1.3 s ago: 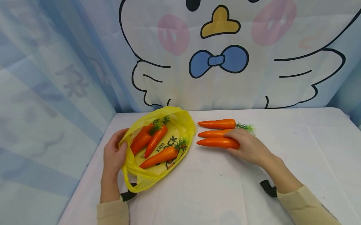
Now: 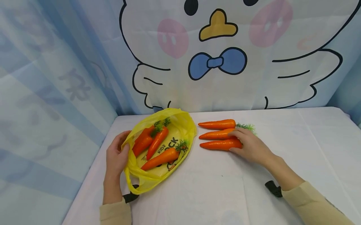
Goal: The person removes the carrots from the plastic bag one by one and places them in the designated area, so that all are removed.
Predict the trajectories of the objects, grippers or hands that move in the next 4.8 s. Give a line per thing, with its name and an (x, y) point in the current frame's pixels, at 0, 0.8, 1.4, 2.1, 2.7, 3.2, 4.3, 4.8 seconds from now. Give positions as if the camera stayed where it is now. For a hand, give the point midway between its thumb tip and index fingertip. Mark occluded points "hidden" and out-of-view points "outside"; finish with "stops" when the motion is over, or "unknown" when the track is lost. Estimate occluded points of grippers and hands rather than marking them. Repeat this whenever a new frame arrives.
right hand: (230, 142) (223, 143) (210, 141) (188, 141) (175, 144) (168, 147) (165, 157) (166, 157)

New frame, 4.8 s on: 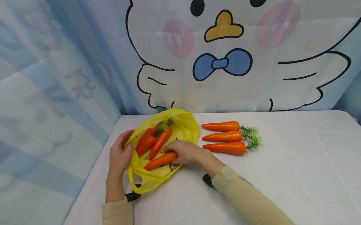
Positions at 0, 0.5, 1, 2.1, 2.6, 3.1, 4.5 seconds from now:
orange toy carrot: (163, 159) (163, 157) (166, 152) (198, 156) (209, 159) (220, 160) (222, 154)
right hand: (169, 157) (170, 155) (174, 151) (206, 156) (215, 159) (226, 160) (229, 156)

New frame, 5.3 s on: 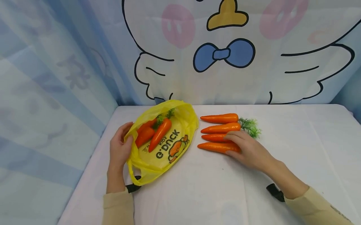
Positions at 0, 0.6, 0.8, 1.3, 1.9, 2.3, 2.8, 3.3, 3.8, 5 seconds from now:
orange toy carrot: (221, 148) (231, 147) stops
right hand: (225, 146) (211, 133) (203, 131) (185, 131) (173, 127) (169, 125) (166, 125) (166, 127) (168, 131) (166, 132)

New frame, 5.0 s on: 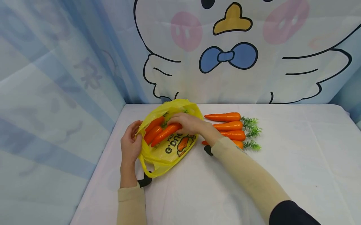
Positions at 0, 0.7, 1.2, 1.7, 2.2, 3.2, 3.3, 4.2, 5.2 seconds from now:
orange toy carrot: (166, 133) (178, 129) (199, 119) (224, 114) (246, 113) (272, 116) (274, 117) (275, 119) (277, 120)
right hand: (173, 129) (186, 125) (205, 119) (231, 114) (251, 114) (276, 118) stops

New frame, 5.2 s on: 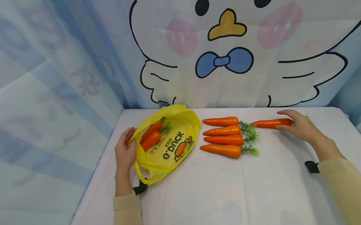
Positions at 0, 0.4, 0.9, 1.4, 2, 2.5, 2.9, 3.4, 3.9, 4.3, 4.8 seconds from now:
right hand: (276, 120) (264, 119) (231, 120) (204, 122) (176, 128) (163, 130) (159, 133) (156, 136) (154, 139) (153, 141) (158, 141)

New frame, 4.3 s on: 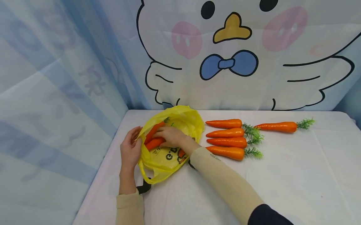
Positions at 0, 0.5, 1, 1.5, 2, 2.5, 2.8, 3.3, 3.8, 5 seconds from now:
orange toy carrot: (154, 144) (156, 144) (159, 144) (173, 136) (193, 130) (216, 124) (233, 123) (260, 124) (277, 128) (284, 139)
right hand: (157, 141) (161, 142) (167, 140) (180, 134) (200, 129) (223, 124) (241, 123) (266, 125) (283, 130) (289, 140)

